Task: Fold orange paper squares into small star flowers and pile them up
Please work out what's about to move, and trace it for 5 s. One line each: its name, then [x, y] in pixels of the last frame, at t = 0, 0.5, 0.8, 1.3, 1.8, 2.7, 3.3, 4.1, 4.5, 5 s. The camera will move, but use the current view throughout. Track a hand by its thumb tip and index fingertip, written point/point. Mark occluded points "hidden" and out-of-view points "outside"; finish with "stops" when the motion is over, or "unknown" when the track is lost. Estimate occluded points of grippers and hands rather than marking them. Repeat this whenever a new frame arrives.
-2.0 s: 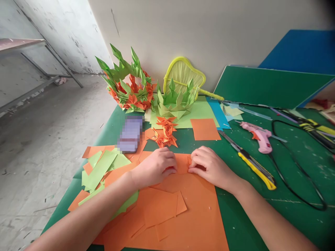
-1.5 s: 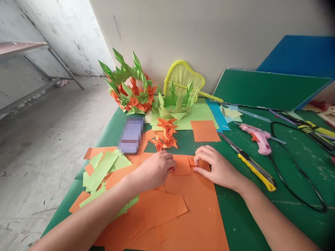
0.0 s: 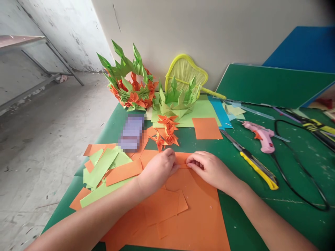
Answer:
left hand: [176, 163]/[172, 170] [177, 163]/[174, 166] [176, 165]/[172, 169] [173, 163]/[170, 168] [175, 164]/[168, 168] [173, 167]/[178, 172] [180, 162]/[178, 165] [180, 161]/[177, 168] [178, 161]/[177, 165] [178, 163]/[174, 173]
right hand: [191, 162]/[191, 168] [191, 163]/[191, 168] [191, 162]/[190, 167] [191, 162]/[190, 167] [191, 162]/[193, 168] [195, 160]/[196, 162] [188, 159]/[184, 158] [189, 156]/[184, 160] [190, 162]/[186, 166] [190, 165]/[186, 166]

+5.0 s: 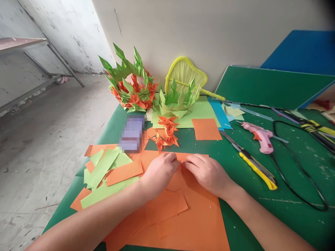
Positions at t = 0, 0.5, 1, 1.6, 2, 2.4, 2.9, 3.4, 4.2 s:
small folded orange paper: [182, 162] [182, 162] [183, 162] [186, 165] [186, 165] [186, 164] [186, 163] [186, 163] [190, 154]
left hand: [178, 164]/[174, 173] [178, 163]/[176, 170] [176, 163]/[174, 171] [185, 167]/[182, 167] [185, 164]/[183, 166] [184, 163]/[183, 167] [185, 163]/[184, 165] [183, 163]/[182, 166] [186, 156]/[184, 159]
right hand: [189, 165]/[186, 167] [190, 163]/[183, 165] [193, 164]/[190, 167] [192, 164]/[190, 167] [191, 164]/[192, 167] [192, 162]/[191, 167] [192, 161]/[191, 165] [190, 168]/[187, 166] [191, 158]/[188, 148]

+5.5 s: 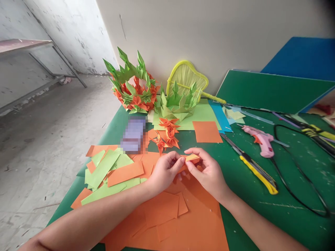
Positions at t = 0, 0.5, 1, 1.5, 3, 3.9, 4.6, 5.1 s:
small folded orange paper: [189, 159] [191, 156] [187, 156] [188, 159] [187, 161] [184, 165] [184, 167] [185, 163]
left hand: [186, 157]/[181, 166] [187, 157]/[183, 164] [184, 155]/[181, 162] [186, 158]/[187, 157] [186, 159]/[186, 160] [186, 161]/[183, 165] [184, 160]/[185, 166] [186, 159]/[186, 156]
right hand: [188, 161]/[186, 154] [190, 160]/[193, 152] [193, 161]/[190, 164] [192, 164]/[186, 168] [187, 166]/[191, 162] [186, 165]/[189, 167] [187, 165]/[190, 168] [187, 164]/[189, 163]

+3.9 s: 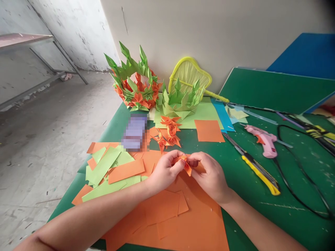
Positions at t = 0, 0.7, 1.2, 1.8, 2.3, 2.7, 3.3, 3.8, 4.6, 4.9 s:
left hand: [187, 159]/[185, 164] [185, 158]/[186, 165] [187, 158]/[187, 155] [188, 157]/[183, 160] [189, 160]/[183, 162] [188, 160]/[183, 162] [189, 160]/[185, 161] [192, 164]/[188, 164] [191, 163]/[185, 166] [187, 163]/[185, 166]
right hand: [188, 164]/[190, 165] [188, 164]/[192, 166] [188, 162]/[191, 162] [189, 161]/[188, 158] [190, 164]/[193, 164] [190, 165]/[191, 161] [192, 160]/[194, 164] [191, 167]/[186, 163] [193, 162]/[192, 168] [190, 162]/[191, 166]

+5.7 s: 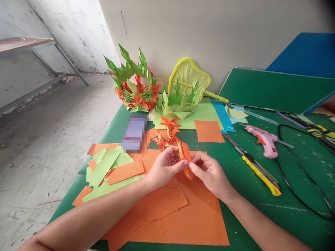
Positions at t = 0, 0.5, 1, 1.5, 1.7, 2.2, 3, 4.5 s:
small folded orange paper: [185, 158] [188, 159] [191, 156] [189, 158] [189, 158] [189, 160] [188, 157] [190, 165]
left hand: [190, 162]/[184, 155] [191, 169]/[186, 158] [187, 164]/[190, 165] [187, 162]/[185, 157] [187, 158]/[185, 160] [185, 156]/[179, 162] [186, 156]/[180, 159] [192, 165]/[185, 166]
right hand: [189, 163]/[194, 169] [191, 163]/[191, 153] [194, 157]/[197, 155] [192, 158]/[193, 153] [192, 159]/[193, 156] [190, 161]/[190, 159] [192, 159]/[194, 154] [190, 161]/[193, 151]

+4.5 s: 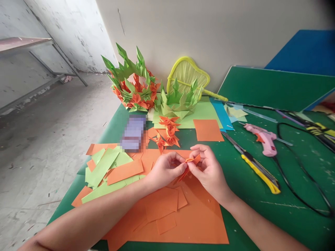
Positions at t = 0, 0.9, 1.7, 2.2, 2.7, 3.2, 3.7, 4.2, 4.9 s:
small folded orange paper: [189, 164] [185, 159] [187, 161] [185, 159] [188, 162] [184, 164] stops
left hand: [191, 164]/[184, 165] [188, 158]/[185, 157] [187, 160]/[187, 160] [187, 158]/[188, 159] [188, 159]/[189, 163] [190, 165]/[191, 162] [186, 159]/[188, 162] [188, 161]/[186, 158] [188, 162]/[183, 156]
right hand: [189, 160]/[192, 151] [192, 164]/[187, 166] [190, 167]/[192, 162] [189, 168]/[188, 166] [190, 164]/[192, 159] [189, 167]/[188, 167] [187, 168]/[184, 166] [189, 165]/[188, 165] [187, 165]/[187, 164]

